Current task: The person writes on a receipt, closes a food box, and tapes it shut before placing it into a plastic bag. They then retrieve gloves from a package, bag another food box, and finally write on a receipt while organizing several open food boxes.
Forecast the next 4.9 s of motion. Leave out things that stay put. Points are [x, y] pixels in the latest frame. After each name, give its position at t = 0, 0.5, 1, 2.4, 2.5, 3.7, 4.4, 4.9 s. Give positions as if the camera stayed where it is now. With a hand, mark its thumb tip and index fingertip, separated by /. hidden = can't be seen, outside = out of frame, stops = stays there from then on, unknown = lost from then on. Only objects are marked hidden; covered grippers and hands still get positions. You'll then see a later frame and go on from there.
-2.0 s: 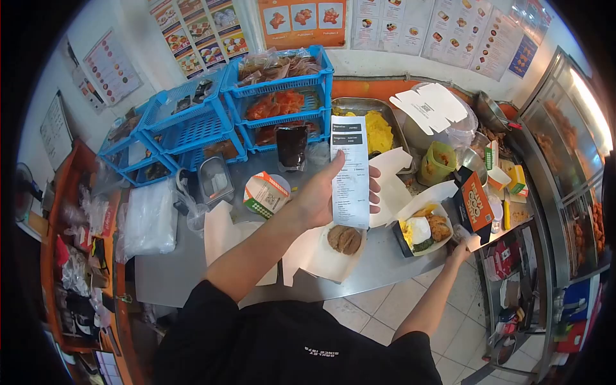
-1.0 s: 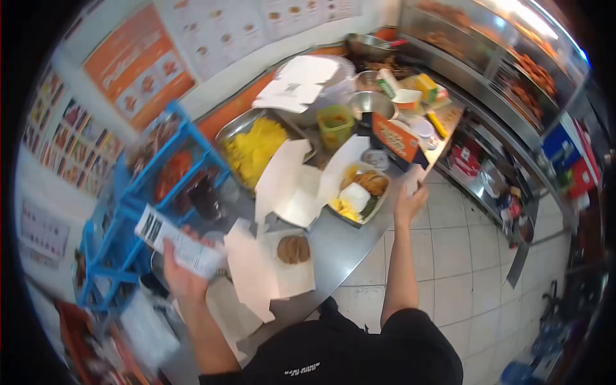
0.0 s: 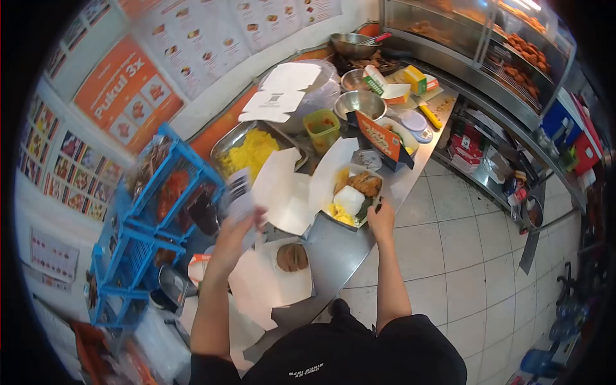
long white printed receipt: [241, 199] [313, 203] [243, 268] [147, 379] [145, 376] [381, 177] outside outside
orange-lidded meal box with rice and chicken: [352, 197] [372, 233] [332, 255] [204, 351] [197, 350] stops
orange-lidded meal box with rice and egg: [390, 140] [390, 140] [390, 140] [390, 140] [390, 140] [390, 201] outside outside
left hand: [252, 213]/[262, 209] [322, 219]/[310, 206] [237, 296]/[237, 285] [155, 369]/[155, 364] [157, 366]/[158, 361] [363, 185]/[368, 176] outside outside
right hand: [373, 204]/[380, 198] [390, 247]/[392, 231] [363, 273]/[358, 248] [308, 270]/[307, 257] [379, 217]/[377, 210] [411, 211]/[413, 211] outside outside/[268, 379]

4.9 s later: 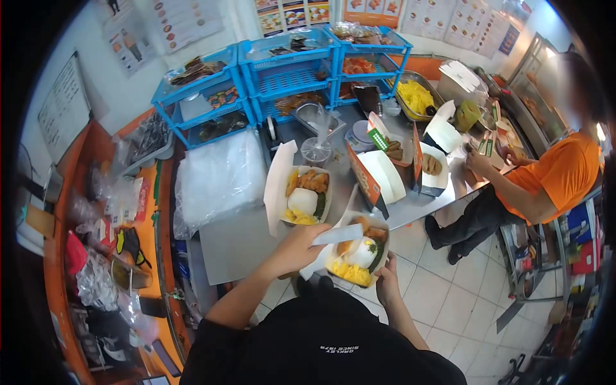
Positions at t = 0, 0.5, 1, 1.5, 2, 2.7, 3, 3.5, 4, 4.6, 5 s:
long white printed receipt: [339, 235] [241, 225] [245, 235] [248, 237] [249, 235] [247, 237] stops
orange-lidded meal box with rice and egg: [358, 251] [333, 216] stops
slim pen: hidden hidden hidden hidden hidden hidden hidden [253, 241] [263, 238] [258, 242] [275, 257]
left hand: [326, 243]/[332, 230] [240, 219]/[240, 209] [245, 233]/[240, 220] [244, 233]/[241, 218] [243, 231]/[240, 216] [242, 232]/[238, 217] [243, 234]/[239, 218] [247, 253]/[238, 228] [245, 251]/[236, 225] unknown
right hand: [375, 270]/[382, 247] [352, 234]/[360, 217] [371, 141]/[373, 143] [334, 137]/[336, 135] [316, 127]/[317, 128] [321, 125]/[326, 125] [339, 72]/[343, 69] [254, 223]/[251, 236] [247, 233]/[251, 235] [245, 235]/[250, 237] [264, 242]/[268, 234]

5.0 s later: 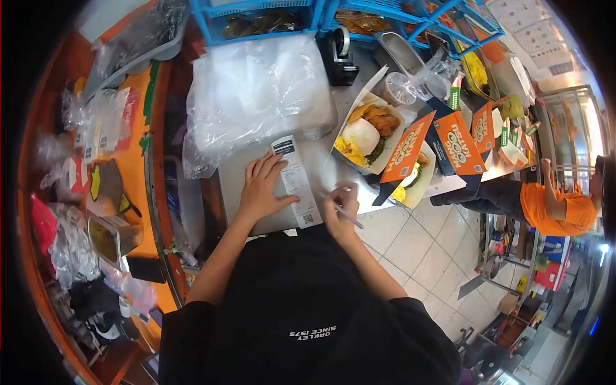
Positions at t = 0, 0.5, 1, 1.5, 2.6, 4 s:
slim pen: [344, 213] [345, 199] [317, 190] [316, 195] [321, 199] [326, 196]
right hand: [328, 191]/[336, 182] [335, 188]/[363, 160] [298, 180]/[301, 180] [297, 181]/[305, 185] [298, 187]/[306, 191] [305, 186]/[312, 190]

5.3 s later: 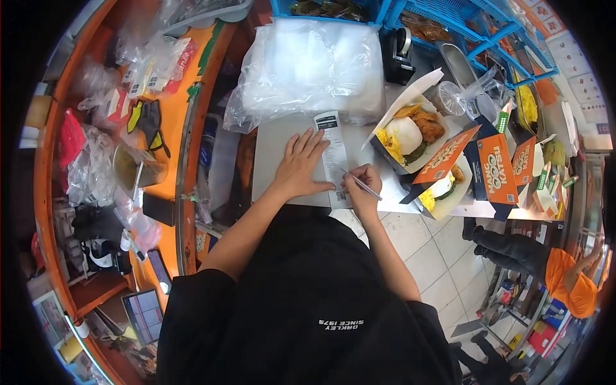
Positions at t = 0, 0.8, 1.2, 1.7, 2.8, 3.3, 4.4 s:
long white printed receipt: [334, 159] [336, 158] [335, 159] [334, 159] [333, 164] [335, 163] [263, 203]
slim pen: [363, 186] [362, 192] [365, 194] [361, 194] [457, 220] [458, 221] hidden
left hand: [331, 184]/[326, 140] [334, 184]/[331, 141] [334, 185]/[325, 135] [334, 184]/[323, 144] [326, 183]/[323, 145] [327, 187]/[320, 140] [249, 193]/[251, 189]
right hand: [346, 172]/[351, 174] [347, 176]/[351, 179] [350, 175]/[350, 177] [353, 183]/[344, 178] [463, 214]/[453, 207] [466, 215]/[455, 207] [312, 196]/[311, 186]

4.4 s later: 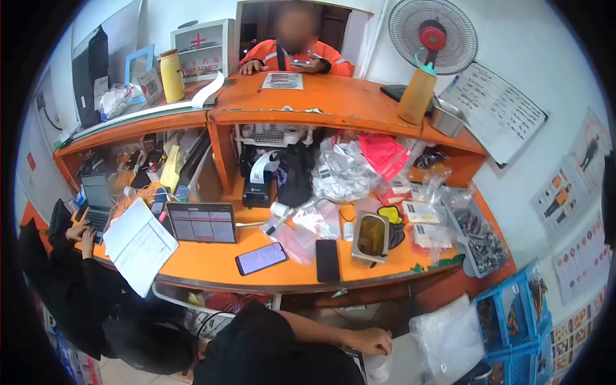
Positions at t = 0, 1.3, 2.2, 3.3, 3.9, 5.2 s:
long white printed receipt: [378, 364] [341, 218] [331, 214] [334, 210] [313, 140] [308, 131]
slim pen: hidden hidden hidden [349, 229] [435, 249] [406, 254]
left hand: [382, 353]/[385, 354] [323, 215]/[328, 207] [325, 214]/[330, 215] [341, 204]/[345, 210] [317, 129]/[314, 120] [310, 125]/[304, 111]
right hand: outside/[397, 384] [346, 217]/[345, 216] [333, 216]/[335, 219] [341, 222]/[342, 228] [437, 234]/[430, 236] [409, 246]/[404, 250]

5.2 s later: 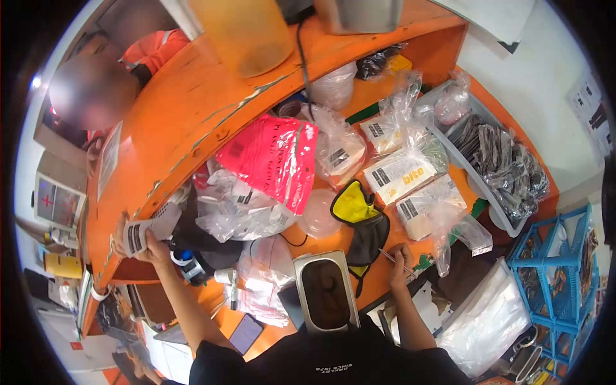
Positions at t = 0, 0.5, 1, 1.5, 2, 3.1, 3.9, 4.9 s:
long white printed receipt: [151, 229] [150, 255] [185, 310] [233, 338] [219, 348] [228, 349] outside outside
slim pen: [398, 262] [420, 281] [305, 364] [256, 355] [233, 359] [243, 359] outside outside
left hand: [145, 224]/[126, 216] [154, 259]/[146, 246] [181, 310]/[163, 287] [215, 347]/[223, 341] [199, 343]/[189, 348] [213, 346]/[208, 344] outside outside
right hand: [397, 248]/[393, 254] [403, 259]/[399, 257] [278, 341]/[276, 340] [237, 341]/[241, 343] [218, 347]/[223, 350] [231, 350]/[231, 350] outside outside

